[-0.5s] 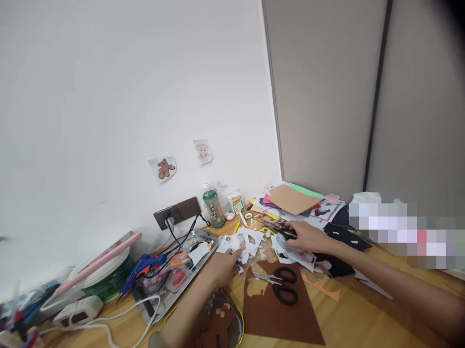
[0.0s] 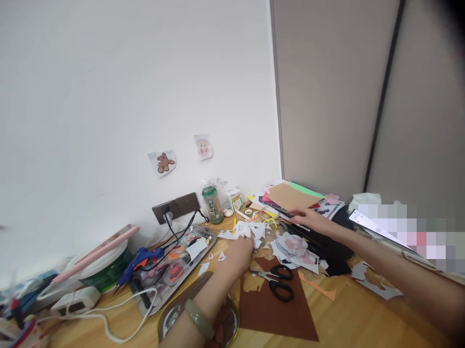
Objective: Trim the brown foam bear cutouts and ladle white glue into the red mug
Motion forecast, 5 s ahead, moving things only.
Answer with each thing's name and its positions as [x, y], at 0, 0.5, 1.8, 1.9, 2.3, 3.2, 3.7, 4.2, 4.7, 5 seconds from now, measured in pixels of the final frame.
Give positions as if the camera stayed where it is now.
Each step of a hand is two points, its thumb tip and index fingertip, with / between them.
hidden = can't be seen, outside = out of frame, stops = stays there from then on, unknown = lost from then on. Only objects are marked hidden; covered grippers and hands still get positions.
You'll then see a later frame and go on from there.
brown foam bear cutout: [201, 342] [201, 342] [201, 342] [201, 342] [201, 342] [201, 342] outside outside outside [178, 338]
large black scissors: [289, 217] [279, 225] [287, 240] stops
pile of white paper scraps: [247, 232] [258, 228] [254, 233] stops
yellow-rimmed metal tray: [200, 315] [200, 315] [208, 337] [209, 339] [208, 342] outside outside stops
left hand: [250, 251]/[251, 243] [277, 251]/[279, 233] [197, 289]/[205, 281] [196, 290]/[206, 283] [196, 291]/[207, 285] [195, 303]/[201, 299] [205, 289]/[203, 286] [208, 287]/[204, 282] stops
right hand: [290, 218]/[286, 215] [282, 231]/[281, 225] [239, 296]/[239, 303] [232, 301]/[231, 307] [229, 330]/[223, 327] [230, 331]/[232, 329] [235, 333]/[233, 324] [221, 316]/[215, 315] [218, 296]/[214, 301] [224, 280]/[219, 284]

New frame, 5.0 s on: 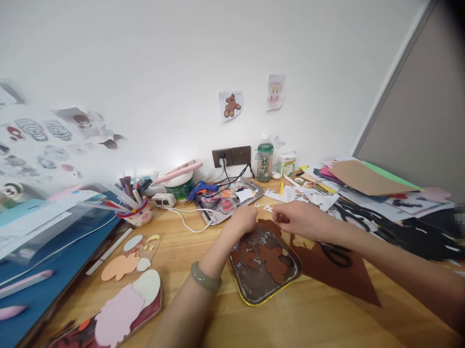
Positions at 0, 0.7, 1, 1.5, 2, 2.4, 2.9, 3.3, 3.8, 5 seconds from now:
brown foam bear cutout: [270, 242] [269, 256] [272, 262] [273, 259] [277, 232] [271, 233] [268, 237] [274, 240] [279, 238] [274, 222]
brown foam bear cutout: [275, 266] [275, 266] [275, 266] [276, 269] [275, 236] [267, 237] [265, 240] [269, 242] [273, 240] [281, 212]
left hand: [259, 224]/[255, 219] [259, 224]/[255, 219] [259, 224]/[255, 219] [260, 223]/[255, 220] [268, 241]/[265, 232] [260, 241]/[257, 237] [254, 237]/[255, 239] [259, 240]/[260, 243] [262, 238]/[265, 241] [260, 227]/[261, 227]
right hand: [284, 225]/[279, 226] [278, 255]/[288, 265] [278, 246]/[279, 244] [280, 263]/[282, 257] [267, 236]/[273, 246] [267, 240]/[265, 230] [276, 245]/[270, 243] [275, 239]/[265, 237] [272, 242]/[265, 243] [279, 219]/[278, 223]

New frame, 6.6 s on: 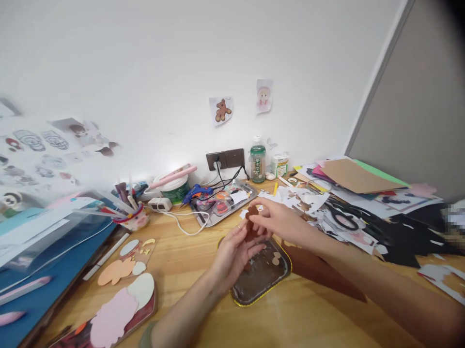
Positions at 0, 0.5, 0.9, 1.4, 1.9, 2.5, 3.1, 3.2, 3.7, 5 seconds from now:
brown foam bear cutout: [254, 220] [256, 224] [259, 234] [265, 231] [269, 210] [271, 200] [284, 203] [282, 215] [295, 209] [282, 205]
brown foam bear cutout: [253, 223] [256, 225] [259, 236] [260, 234] [253, 228] [256, 208] [262, 207] [264, 209] [270, 208] [266, 206]
left hand: [249, 226]/[259, 219] [250, 231]/[255, 217] [257, 239]/[260, 224] [257, 238]/[260, 224] [252, 237]/[254, 221] [255, 208]/[265, 207] [266, 215]/[262, 212] [269, 216]/[266, 210] [270, 209]/[274, 207] [264, 208]/[269, 203]
right hand: [259, 220]/[247, 207] [268, 216]/[260, 208] [268, 219]/[253, 215] [278, 220]/[273, 229] [280, 213]/[269, 197] [280, 204]/[276, 200] [288, 205]/[282, 198] [287, 212]/[281, 203] [295, 208]/[287, 196] [292, 196]/[286, 192]

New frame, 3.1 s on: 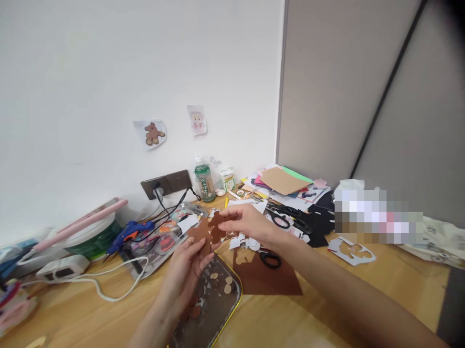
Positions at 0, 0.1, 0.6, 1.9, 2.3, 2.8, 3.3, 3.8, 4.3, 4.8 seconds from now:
brown foam bear cutout: [217, 226] [218, 239] [231, 228] [218, 228] [212, 231] [206, 235] [207, 234] [209, 234] [199, 232] [201, 240]
left hand: [206, 242]/[202, 240] [209, 242]/[206, 237] [206, 236]/[211, 232] [199, 237]/[206, 228] [199, 241]/[209, 227] [207, 243]/[212, 230] [199, 236]/[217, 224] [206, 239]/[219, 226] [196, 240]/[205, 223] [188, 233]/[200, 212]
right hand: [220, 228]/[216, 220] [221, 235]/[217, 225] [230, 227]/[223, 216] [223, 217]/[221, 213] [220, 221]/[222, 219] [213, 226]/[218, 225] [214, 221]/[218, 221] [215, 221]/[218, 222] [209, 231]/[209, 235] [206, 248]/[206, 229]

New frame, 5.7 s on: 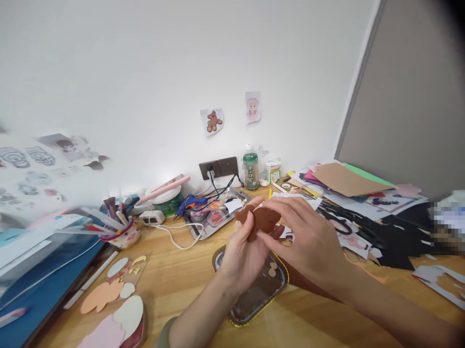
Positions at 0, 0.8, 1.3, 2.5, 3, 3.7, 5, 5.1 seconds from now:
brown foam bear cutout: [262, 219] [236, 200] [228, 201] [247, 217] [248, 218] [250, 218] [250, 214] [251, 214]
brown foam bear cutout: [261, 220] [235, 201] [228, 202] [246, 218] [247, 219] [249, 219] [250, 215] [250, 215]
brown foam bear cutout: hidden [231, 273] [226, 267] [248, 215] [249, 216] [250, 216] stops
left hand: [251, 213]/[259, 199] [230, 198]/[240, 186] [222, 196]/[232, 187] [234, 204]/[254, 202] [235, 204]/[256, 204] [237, 204]/[259, 204] [245, 210]/[256, 202] [245, 210]/[256, 202]
right hand: [266, 227]/[264, 205] [259, 222]/[256, 230] [239, 267]/[234, 269] [257, 216]/[258, 219] [260, 216]/[260, 218] [262, 216]/[260, 218] [266, 206]/[269, 220] [264, 208]/[267, 223]

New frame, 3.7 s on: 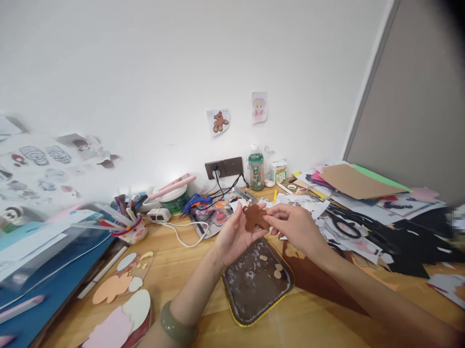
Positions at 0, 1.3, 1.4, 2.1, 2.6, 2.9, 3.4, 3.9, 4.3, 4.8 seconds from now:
brown foam bear cutout: [255, 218] [256, 214] [256, 214] [257, 207] [258, 207] [257, 212] [259, 216] [258, 222] [261, 222] [258, 211]
brown foam bear cutout: [254, 219] [255, 215] [255, 215] [256, 208] [257, 207] [257, 212] [259, 217] [258, 223] [261, 223] [258, 212]
brown foam bear cutout: [256, 217] [258, 214] [258, 214] [258, 207] [259, 206] [258, 211] [259, 216] [258, 222] [261, 222] [258, 211]
left hand: [242, 204]/[265, 204] [251, 211]/[261, 203] [251, 210]/[261, 202] [256, 212]/[259, 206] [256, 211]/[261, 204] [258, 212]/[262, 208] [259, 212]/[254, 212] [247, 204]/[254, 215] [246, 204]/[255, 212] [255, 213]/[251, 212]
right hand: [267, 217]/[266, 219] [272, 207]/[275, 221] [270, 209]/[273, 224] [272, 202]/[271, 219] [271, 207]/[272, 215] [269, 211]/[267, 209] [267, 215]/[266, 215] [265, 223]/[265, 228] [265, 222]/[264, 226] [267, 219]/[263, 219]

